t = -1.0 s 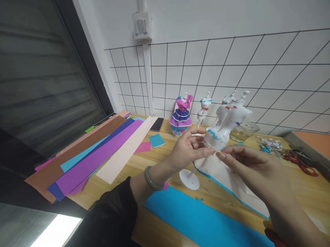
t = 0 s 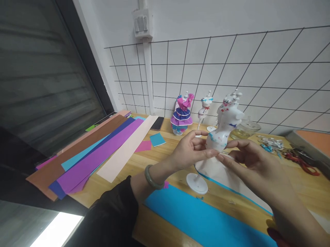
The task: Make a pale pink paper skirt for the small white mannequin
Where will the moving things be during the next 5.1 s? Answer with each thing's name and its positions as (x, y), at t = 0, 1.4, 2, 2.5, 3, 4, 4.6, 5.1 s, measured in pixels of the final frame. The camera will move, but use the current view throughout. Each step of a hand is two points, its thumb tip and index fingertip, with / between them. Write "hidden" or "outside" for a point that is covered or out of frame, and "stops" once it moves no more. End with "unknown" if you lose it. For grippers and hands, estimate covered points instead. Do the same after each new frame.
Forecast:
small white mannequin on a stand: (217, 140) (217, 140) (217, 138) (217, 139) (217, 139) (219, 141) (204, 133) (200, 130)
pale pink paper strip with blue trim: (227, 176) (227, 174) (227, 174) (228, 175) (229, 175) (229, 173) (214, 156) (206, 151)
left hand: (221, 153)/(209, 136) (217, 153)/(212, 131) (218, 153)/(211, 128) (219, 153)/(212, 128) (219, 154)/(213, 129) (221, 155)/(222, 139) (212, 140)/(208, 134) (209, 134)/(205, 138)
right hand: (219, 155)/(223, 148) (218, 152)/(223, 160) (221, 155)/(219, 159) (222, 158)/(218, 157) (222, 157)/(220, 158) (218, 155)/(223, 160) (220, 157)/(223, 142) (211, 167)/(199, 164)

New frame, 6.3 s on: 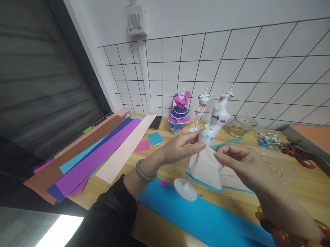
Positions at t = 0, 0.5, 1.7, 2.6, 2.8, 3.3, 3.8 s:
small white mannequin on a stand: (208, 137) (211, 139) (212, 138) (213, 138) (213, 139) stops
pale pink paper strip with blue trim: (210, 169) (211, 171) (214, 170) (216, 170) (216, 170) (218, 169) (219, 170)
left hand: (209, 146)/(215, 143) (211, 145)/(215, 131) (211, 151)/(215, 131) (213, 153)/(213, 127) (214, 153)/(214, 128) (216, 153)/(222, 135) (215, 153)/(224, 135)
right hand: (214, 154)/(216, 162) (207, 153)/(211, 159) (212, 153)/(212, 156) (215, 151)/(215, 153) (214, 151)/(216, 153) (215, 149)/(221, 149) (214, 151)/(215, 133)

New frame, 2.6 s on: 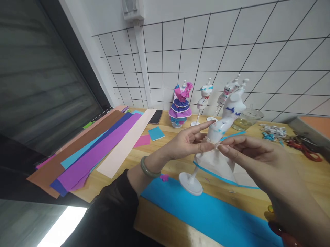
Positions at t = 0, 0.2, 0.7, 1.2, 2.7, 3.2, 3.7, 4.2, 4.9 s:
small white mannequin on a stand: (217, 132) (217, 133) (217, 134) (219, 134) hidden (199, 127) (200, 126) (207, 130) (211, 132)
pale pink paper strip with blue trim: (219, 165) (220, 166) (221, 165) (223, 166) hidden (200, 145) (201, 150) (210, 159) (216, 163)
left hand: (217, 148)/(217, 120) (218, 148)/(218, 121) (220, 148)/(226, 129) (220, 148)/(228, 129) unknown
right hand: (219, 146)/(219, 148) (218, 145)/(220, 148) (219, 144)/(225, 144) (218, 145)/(219, 127) (222, 139)/(222, 123) (209, 155)/(197, 149) (213, 155)/(205, 149) (211, 142)/(213, 155) (212, 145)/(213, 151)

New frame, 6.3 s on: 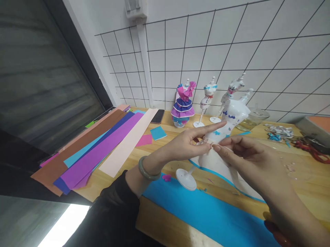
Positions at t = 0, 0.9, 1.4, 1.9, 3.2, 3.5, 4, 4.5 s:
small white mannequin on a stand: (219, 134) (222, 135) (219, 134) (216, 134) (215, 133) (215, 132) (216, 134) (205, 128)
pale pink paper strip with blue trim: (221, 167) (223, 166) (221, 165) (221, 165) (221, 166) (220, 165) (223, 164) (212, 150)
left hand: (213, 146)/(226, 123) (216, 146)/(226, 114) (218, 142)/(218, 116) (215, 141)/(216, 118) (214, 144)/(213, 117) (213, 144)/(215, 117) (215, 145)/(216, 117) (210, 135)/(205, 116)
right hand: (214, 146)/(218, 147) (215, 143)/(226, 150) unknown

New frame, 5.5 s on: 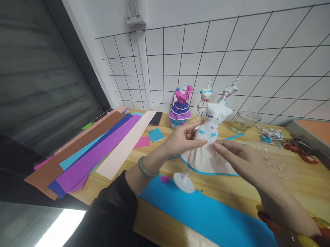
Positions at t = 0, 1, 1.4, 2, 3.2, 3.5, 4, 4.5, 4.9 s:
small white mannequin on a stand: (207, 134) (210, 135) (209, 135) (209, 135) (210, 134) (211, 134) (213, 134) (213, 136) (203, 131)
left hand: (209, 142)/(206, 120) (212, 145)/(212, 127) (212, 146)/(207, 124) (209, 145)/(206, 123) (211, 145)/(207, 121) (213, 144)/(209, 120) (215, 145)/(214, 126) (217, 147)/(215, 130) (211, 139)/(202, 127)
right hand: (212, 145)/(210, 152) (211, 146)/(213, 154) (211, 146)/(216, 156) (212, 150)/(210, 153) (216, 150)/(214, 152) (216, 149)/(212, 151) (215, 146)/(220, 152) (214, 146)/(219, 153) (215, 148)/(219, 142)

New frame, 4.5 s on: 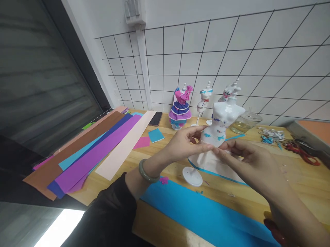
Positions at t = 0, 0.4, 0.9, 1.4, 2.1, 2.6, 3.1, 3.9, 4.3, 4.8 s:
small white mannequin on a stand: (213, 137) (203, 132) (197, 128) (200, 129) (208, 135) (208, 137) (208, 133) (209, 133) stops
pale pink paper strip with blue trim: (217, 165) (212, 157) (205, 147) (215, 164) (216, 167) (215, 168) (216, 169) (218, 168) stops
left hand: (217, 149)/(215, 130) (211, 140)/(202, 128) (205, 134)/(197, 126) (207, 137)/(203, 125) (212, 145)/(213, 127) (210, 148)/(209, 123) (208, 145)/(203, 118) (211, 146)/(203, 116) (213, 146)/(205, 117) (213, 148)/(210, 126)
right hand: (214, 147)/(219, 155) (215, 149)/(219, 143) (204, 164)/(195, 164) (232, 150)/(229, 132) (207, 148)/(211, 159) (206, 149)/(210, 160) (210, 152)/(206, 152) (211, 149)/(209, 151) (212, 147)/(213, 152) (214, 147)/(214, 151)

